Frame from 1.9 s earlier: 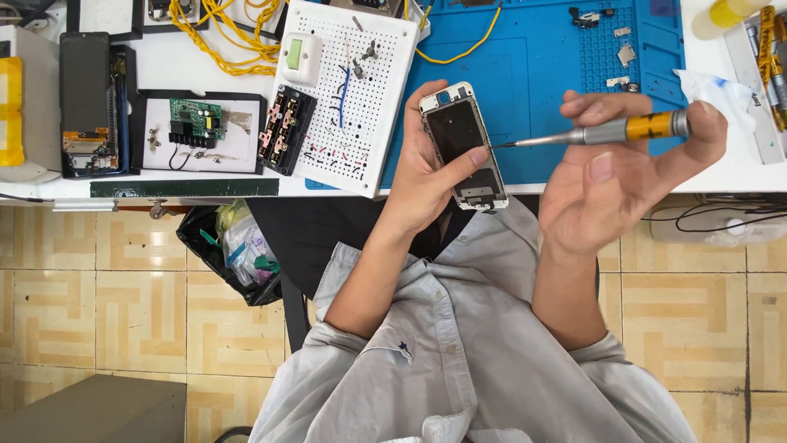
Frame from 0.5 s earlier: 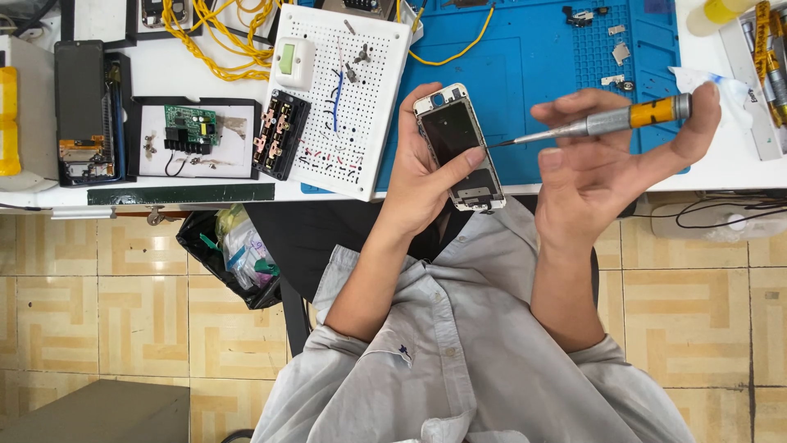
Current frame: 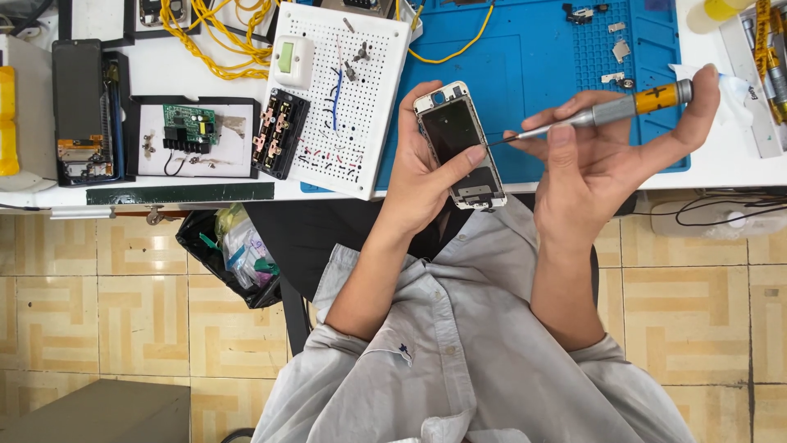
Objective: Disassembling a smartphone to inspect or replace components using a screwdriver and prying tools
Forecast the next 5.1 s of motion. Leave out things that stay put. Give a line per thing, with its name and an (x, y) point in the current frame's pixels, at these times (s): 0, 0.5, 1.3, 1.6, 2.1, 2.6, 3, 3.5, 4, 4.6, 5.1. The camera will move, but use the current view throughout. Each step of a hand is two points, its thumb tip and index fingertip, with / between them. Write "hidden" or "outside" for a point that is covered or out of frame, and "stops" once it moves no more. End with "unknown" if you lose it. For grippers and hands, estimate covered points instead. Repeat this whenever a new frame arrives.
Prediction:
white phone display assembly: (460, 146) (459, 143) (456, 140) (458, 140) (458, 140) (458, 140) (459, 133) (451, 131) (452, 146) stops
silver and orange screwdriver: (607, 112) (671, 165) (701, 237) (695, 231) (678, 226) (661, 224) (684, 232) (710, 176) (630, 165) (630, 180) (625, 174)
black and silver display backplate: (460, 149) (458, 145) (457, 142) (459, 142) (458, 142) (459, 142) (459, 134) (451, 132) (450, 147) stops
left hand: (482, 150)/(441, 86) (480, 147)/(436, 85) (471, 143)/(424, 79) (473, 144)/(424, 79) (471, 142)/(425, 80) (473, 144)/(425, 80) (469, 141)/(448, 95) (468, 147)/(442, 97) (480, 178)/(442, 89) (488, 190)/(420, 82) (492, 186)/(416, 78)
right hand: (562, 113)/(702, 89) (598, 153)/(741, 135) (670, 201)/(677, 184) (662, 193)/(669, 178) (652, 194)/(657, 178) (645, 195)/(647, 184) (649, 200)/(654, 184) (665, 194)/(720, 159) (601, 178)/(688, 168) (588, 168)/(734, 175) (578, 163)/(729, 168)

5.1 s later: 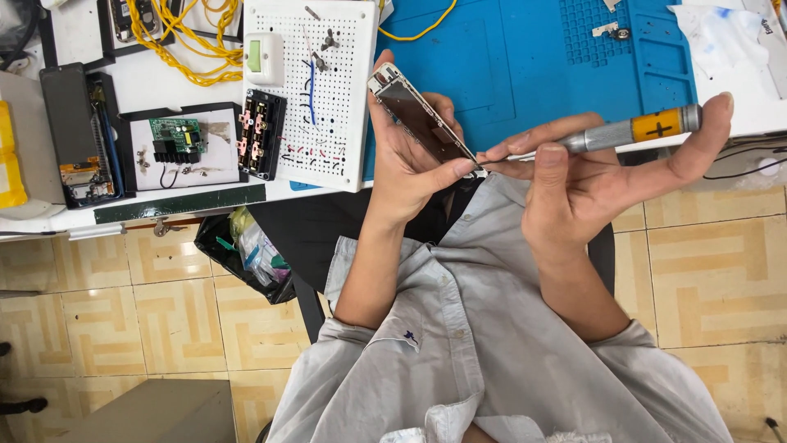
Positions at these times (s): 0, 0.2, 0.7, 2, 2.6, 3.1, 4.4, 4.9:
white phone display assembly: (425, 121) (424, 118) (421, 107) (420, 102) (423, 101) stops
silver and orange screwdriver: (601, 138) (597, 139) (574, 122) (568, 105) (581, 96) (585, 93) (756, 189) (706, 191)
black and silver display backplate: (423, 123) (422, 120) (420, 110) (420, 104) (423, 103) stops
left hand: (472, 163)/(384, 59) (472, 158)/(381, 56) (466, 142)/(384, 73) (467, 133)/(363, 42) (471, 130)/(378, 42) (469, 130)/(376, 46) (471, 136)/(379, 50) (471, 130)/(370, 48)
right hand: (555, 130)/(708, 120) (553, 145)/(706, 133) (535, 116)/(668, 100) (551, 113)/(668, 52) (544, 102)/(665, 52) (554, 103)/(672, 51) (685, 156)/outside (671, 156)/(684, 146)

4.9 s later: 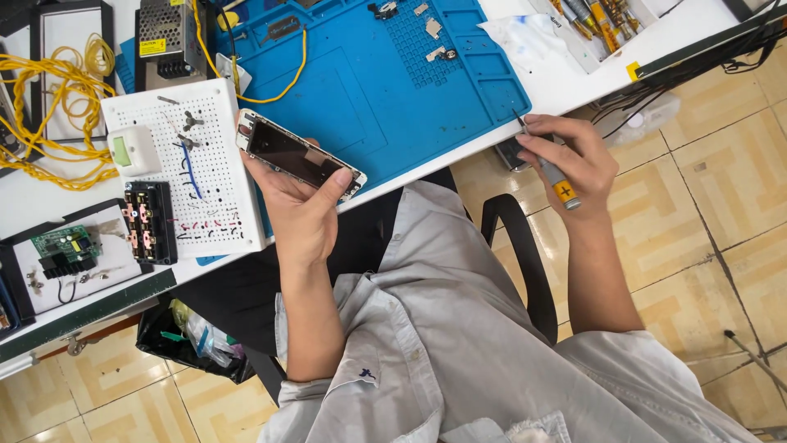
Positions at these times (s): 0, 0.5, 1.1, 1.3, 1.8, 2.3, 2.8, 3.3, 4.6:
white phone display assembly: (301, 155) (303, 154) (304, 156) (302, 156) (306, 155) (299, 177) (309, 176) stops
silver and orange screwdriver: (551, 170) (538, 170) (561, 164) (569, 154) (647, 6) hidden hidden hidden hidden
black and silver display backplate: (303, 156) (305, 156) (305, 157) (303, 157) (306, 156) (302, 180) (309, 180) (306, 183) (305, 204)
left hand: (348, 171)/(236, 122) (349, 170)/(237, 124) (350, 171)/(245, 123) (350, 172)/(249, 124) (342, 171)/(253, 115) (336, 187)/(269, 119) (341, 187)/(290, 124) (344, 187)/(292, 123) (250, 164)/(299, 104)
right hand: (518, 148)/(521, 138) (506, 155)/(503, 132) (520, 156)/(512, 139) (533, 149)/(519, 134) (635, 2)/(640, 54) (546, 42)/(551, 36) (286, 143)/(273, 140) (283, 138)/(274, 143) (300, 170)/(290, 169)

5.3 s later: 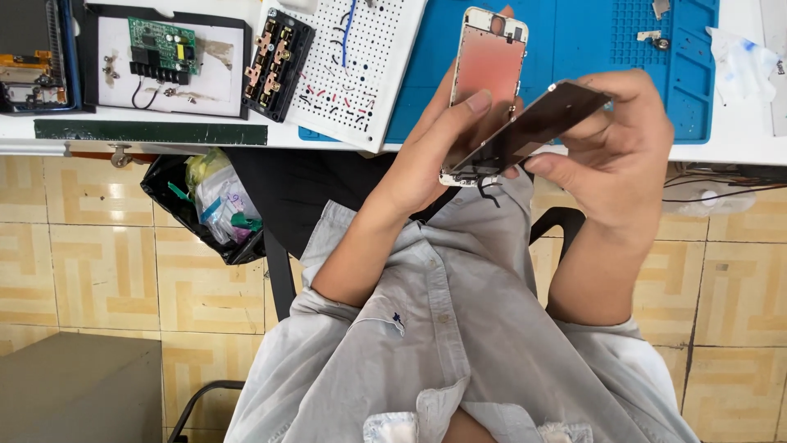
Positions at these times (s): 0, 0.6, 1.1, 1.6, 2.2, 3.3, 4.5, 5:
white phone display assembly: (484, 97) (475, 101) (474, 100) (499, 121) (513, 128) (508, 112) (502, 106) (511, 105)
black and silver display backplate: (531, 128) (530, 133) (534, 141) (561, 292) (559, 293) (559, 287) (564, 153) (556, 108)
left hand: (487, 97)/(500, 48) (477, 99)/(490, 44) (472, 106)/(492, 52) (485, 204)/(505, 74) (493, 209)/(521, 71) (492, 172)/(509, 61) (488, 110)/(472, 30) (493, 97)/(532, 85)
right hand: (534, 159)/(581, 89) (531, 138)/(560, 114) (534, 154)/(578, 126) (559, 273)/(564, 267) (558, 278)/(555, 274) (495, 233)/(511, 232) (531, 178)/(580, 127) (531, 135)/(596, 83)

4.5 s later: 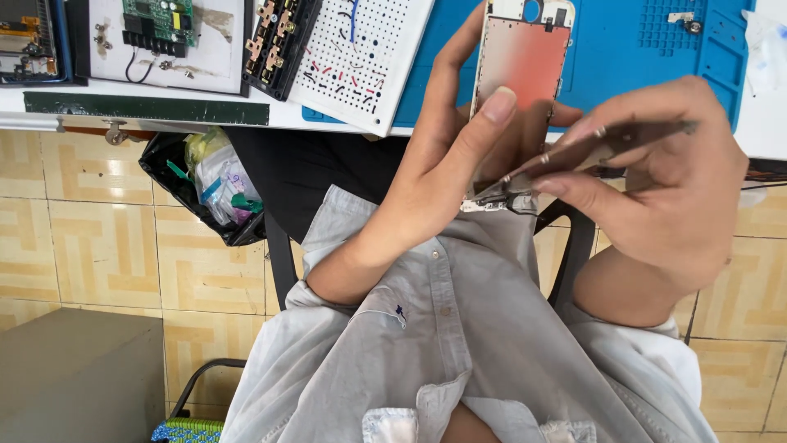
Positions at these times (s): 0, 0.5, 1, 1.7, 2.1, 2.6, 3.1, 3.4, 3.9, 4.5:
white phone display assembly: (516, 98) (525, 97) (521, 110) (540, 130) (529, 153) (524, 165) (526, 161) (526, 161) (525, 162) (511, 124)
black and silver display backplate: (580, 151) (574, 101) (576, 107) (561, 200) (520, 202) (504, 185) (508, 178) (510, 175) (506, 181) (520, 130)
left hand: (501, 103)/(487, 11) (507, 88)/(550, 75) (493, 136)/(523, 81) (519, 198)/(543, 118) (498, 235)/(532, 137) (487, 240)/(516, 151) (488, 235)/(517, 151) (486, 235)/(521, 145) (488, 232)/(523, 151) (503, 184)/(514, 103)
right hand: (542, 176)/(600, 124) (545, 129)/(620, 75) (550, 136)/(631, 80) (540, 212)/(538, 194) (537, 229)/(538, 184) (528, 224)/(535, 147) (530, 212)/(545, 136) (530, 208)/(546, 134) (529, 205)/(544, 141) (534, 159)/(565, 91)

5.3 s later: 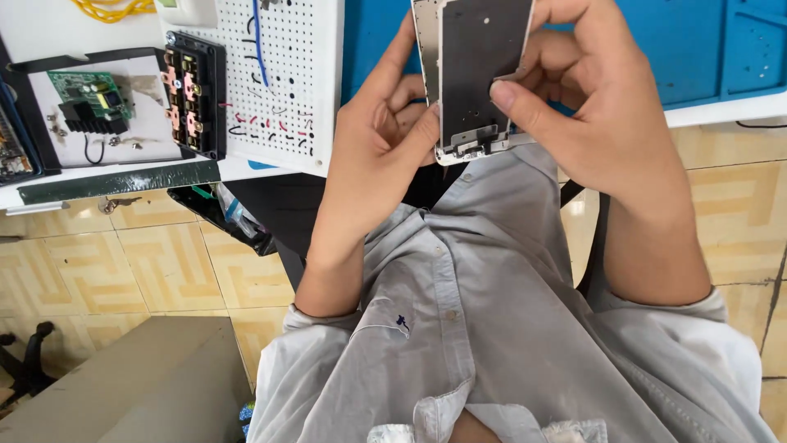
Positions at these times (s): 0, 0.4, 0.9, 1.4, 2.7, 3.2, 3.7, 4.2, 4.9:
white phone display assembly: (465, 71) (469, 63) (462, 75) (461, 82) (457, 43) stops
black and silver display backplate: (481, 68) (536, 61) (542, 75) (536, 83) (458, 40) stops
left hand: (443, 106)/(409, 17) (447, 118)/(408, 5) (452, 143)/(400, 16) (462, 158)/(399, 14) (462, 121)/(460, 90) (460, 122)/(472, 105) (515, 131)/(516, 99) (513, 127)/(521, 111) (495, 152)/(506, 144)
right hand: (496, 91)/(522, 37) (538, 84)/(569, 15) (547, 93)/(569, 24) (545, 99)/(549, 22) (498, 57)/outside outside outside outside outside

